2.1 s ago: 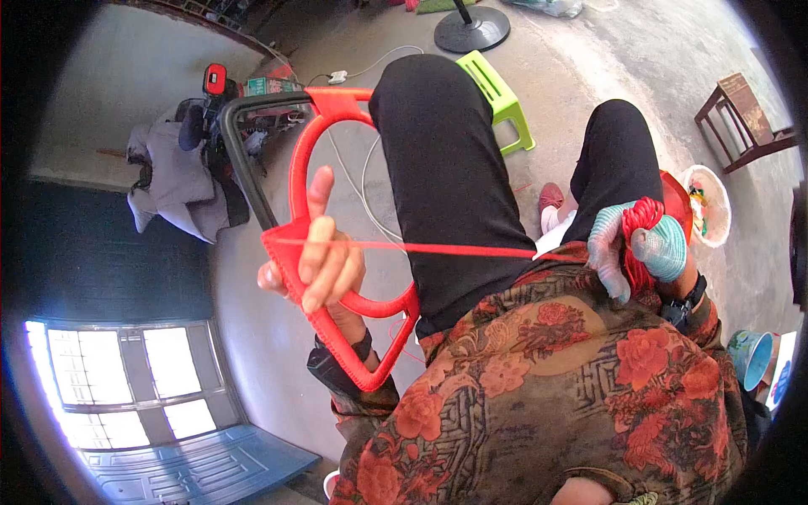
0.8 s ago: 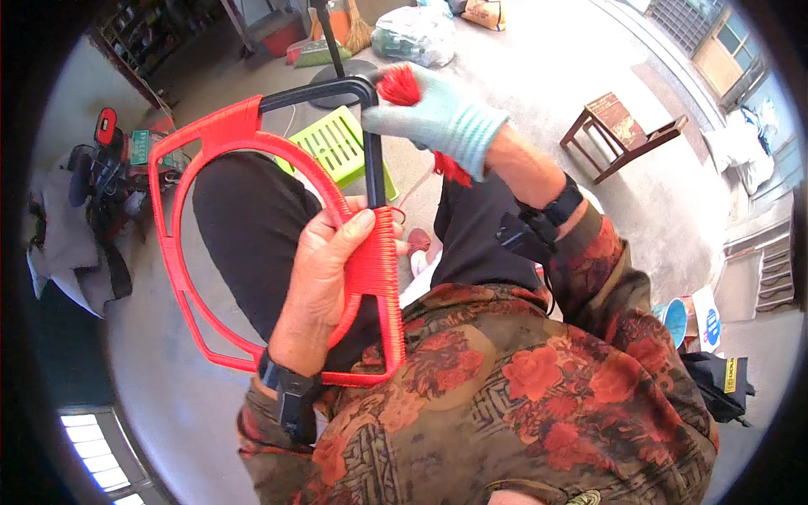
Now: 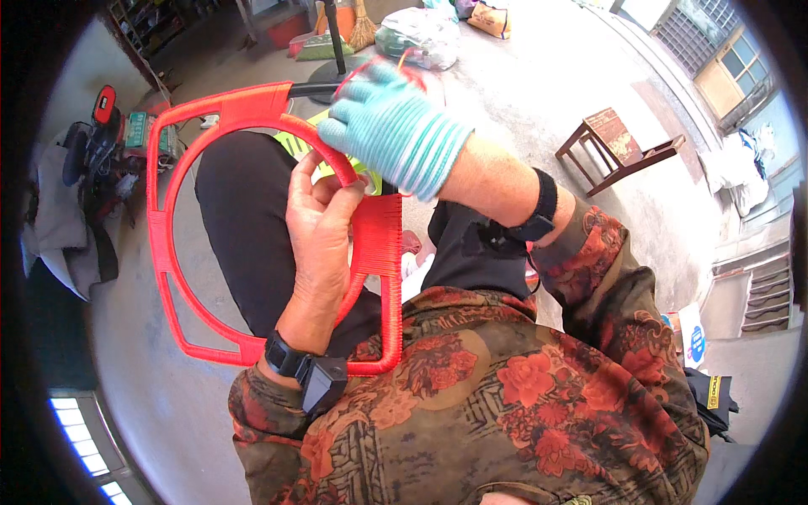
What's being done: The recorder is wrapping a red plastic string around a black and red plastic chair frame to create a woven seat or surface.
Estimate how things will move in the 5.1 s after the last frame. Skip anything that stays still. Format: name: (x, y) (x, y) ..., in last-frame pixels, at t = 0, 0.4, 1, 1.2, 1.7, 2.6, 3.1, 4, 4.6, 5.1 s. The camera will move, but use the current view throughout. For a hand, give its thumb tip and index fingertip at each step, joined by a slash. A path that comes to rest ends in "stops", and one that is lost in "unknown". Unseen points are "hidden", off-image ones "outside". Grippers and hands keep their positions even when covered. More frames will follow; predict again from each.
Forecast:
bundle of red plastic string: (385, 86) (372, 162) (361, 162) (395, 142) (592, 227) (492, 228) (447, 225) (412, 239) (369, 160) (523, 208)
left hand: (355, 178)/(335, 152) (367, 179)/(354, 158) (361, 180)/(378, 168) (374, 190)/(379, 171) (374, 193)/(366, 163) (368, 197)/(367, 179) (368, 187)/(371, 183) (367, 177)/(360, 164) (366, 183)/(365, 163) (366, 181)/(372, 179)
right hand: (355, 146)/(337, 128) (380, 150)/(345, 123) (399, 182)/(393, 191) (432, 140)/(426, 147) (641, 220)/(625, 181) (475, 213)/(471, 211) (416, 254)/(405, 261) (381, 209)/(380, 209) (353, 188)/(363, 139) (537, 196)/(522, 193)

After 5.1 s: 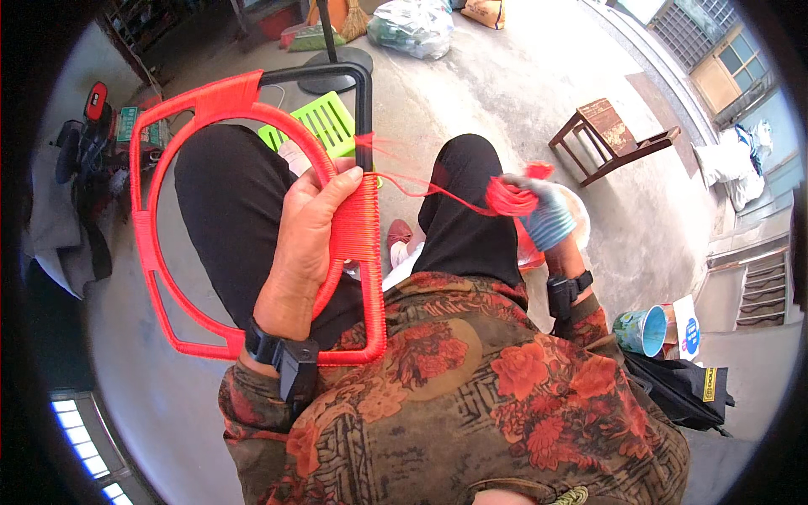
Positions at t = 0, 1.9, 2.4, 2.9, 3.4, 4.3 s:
bundle of red plastic string: (515, 194) (486, 112) (366, 113) (422, 134) (389, 198) (392, 153)
right hand: (529, 183)/(514, 179) (478, 120)/(490, 95) (420, 96)/(421, 65) (468, 108)/(459, 112) (403, 182)/(402, 161) (449, 159)/(441, 150)

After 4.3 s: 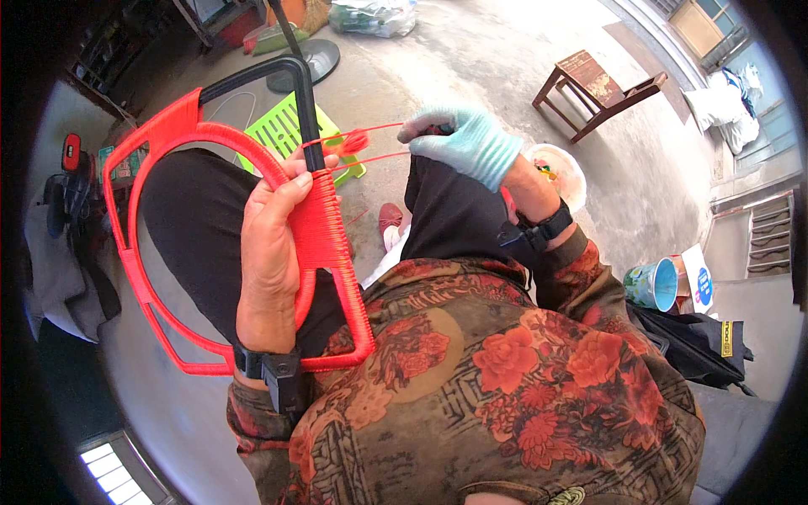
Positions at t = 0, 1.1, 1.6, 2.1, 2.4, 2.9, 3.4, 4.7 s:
bundle of red plastic string: (352, 143) (368, 236) (364, 220) (450, 131) (531, 118) (542, 128) (460, 180) (311, 163)
left hand: (305, 178)/(313, 163) (303, 185)/(319, 163) (313, 187)/(332, 170) (312, 180)/(313, 173) (316, 182)/(316, 176) (309, 168)/(313, 165) (309, 176)/(309, 165) (295, 174)/(292, 159)
right hand: (414, 138)/(403, 130) (341, 191)/(343, 165) (364, 261)/(354, 251) (438, 123)/(415, 124) (553, 99)/(525, 91) (528, 86)/(509, 75) (414, 179)/(408, 190) (336, 117)/(311, 142)

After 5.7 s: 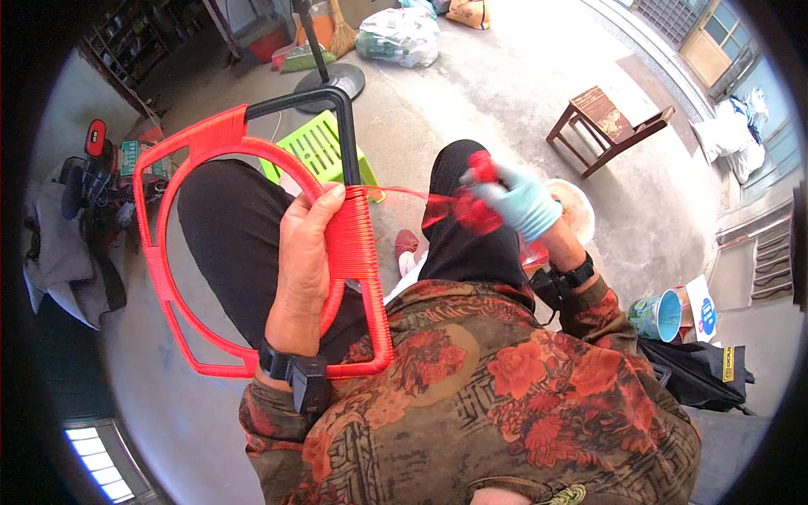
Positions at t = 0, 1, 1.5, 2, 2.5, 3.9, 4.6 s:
black and red chair frame: (259, 240) (265, 239) (259, 232) (265, 232) (272, 229) (268, 230) (263, 226)
bundle of red plastic string: (475, 199) (454, 196) (454, 168) (331, 88) (372, 133) (460, 201) (438, 239)
left hand: (334, 187)/(342, 182) (343, 186)/(353, 187) (351, 185)/(354, 188) (338, 189)/(311, 164) (358, 189)/(360, 159) (356, 194)/(355, 181) (344, 176)/(349, 170)
right hand: (479, 186)/(480, 178) (445, 156)/(434, 177) (428, 136)/(419, 159) (348, 145)/(337, 112) (372, 155)/(359, 92) (431, 169)/(413, 165) (424, 248)/(408, 240)

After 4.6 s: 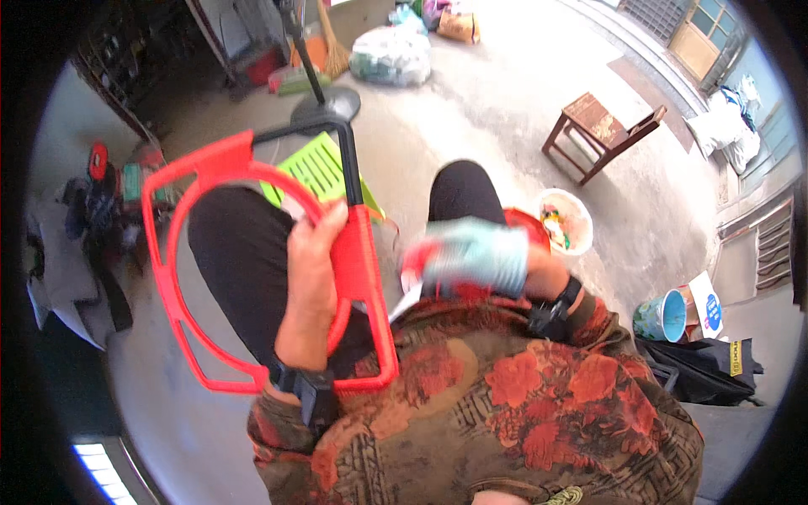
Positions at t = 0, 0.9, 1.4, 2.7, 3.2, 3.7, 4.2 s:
bundle of red plastic string: (436, 265) (332, 184) (375, 201) (447, 223) (466, 202) (346, 139) (315, 188)
left hand: (342, 209)/(347, 203) (348, 225)/(343, 208) (359, 228)/(364, 213) (357, 224)/(358, 212) (354, 216)/(356, 214) (344, 210)/(333, 191) (353, 214)/(357, 196)
right hand: (422, 275)/(407, 267) (341, 212)/(352, 170) (394, 219)/(395, 189) (448, 185)/(421, 184) (447, 161)/(441, 175) (354, 195)/(330, 187) (375, 193)/(374, 192)

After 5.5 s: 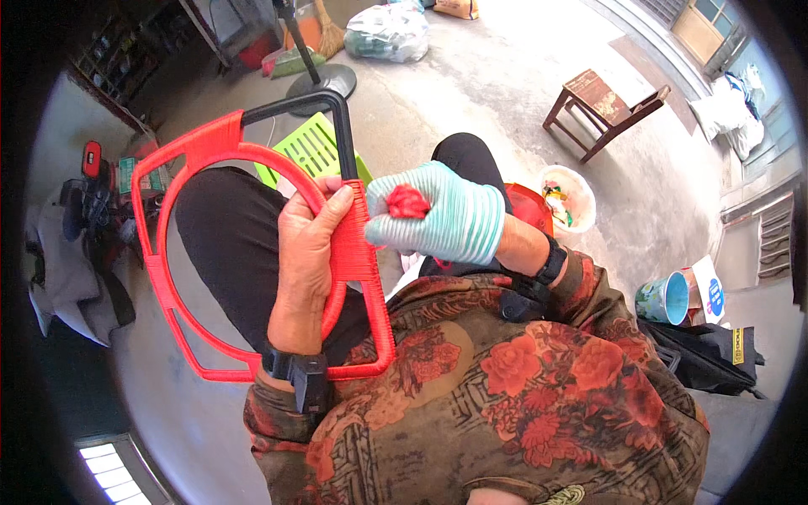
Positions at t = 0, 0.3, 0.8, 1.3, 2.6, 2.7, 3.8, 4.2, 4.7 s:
bundle of red plastic string: (410, 206) (554, 151) (414, 261) (345, 185) (528, 102) (559, 120) (459, 185) (422, 192) (462, 207)
left hand: (343, 188)/(342, 180) (333, 181)/(337, 181) (332, 190)/(332, 176) (337, 191)/(337, 177) (354, 187)/(357, 184) (352, 182)/(356, 182) (355, 189)/(359, 182) (351, 180)/(358, 183) (344, 184)/(364, 186)
right hand: (370, 229)/(383, 233) (569, 104)/(554, 114) (392, 261)/(379, 243) (353, 140)/(355, 118) (519, 116)/(515, 108) (561, 89)/(543, 81) (435, 127)/(434, 151) (371, 174)/(385, 186) (440, 147)/(425, 166)

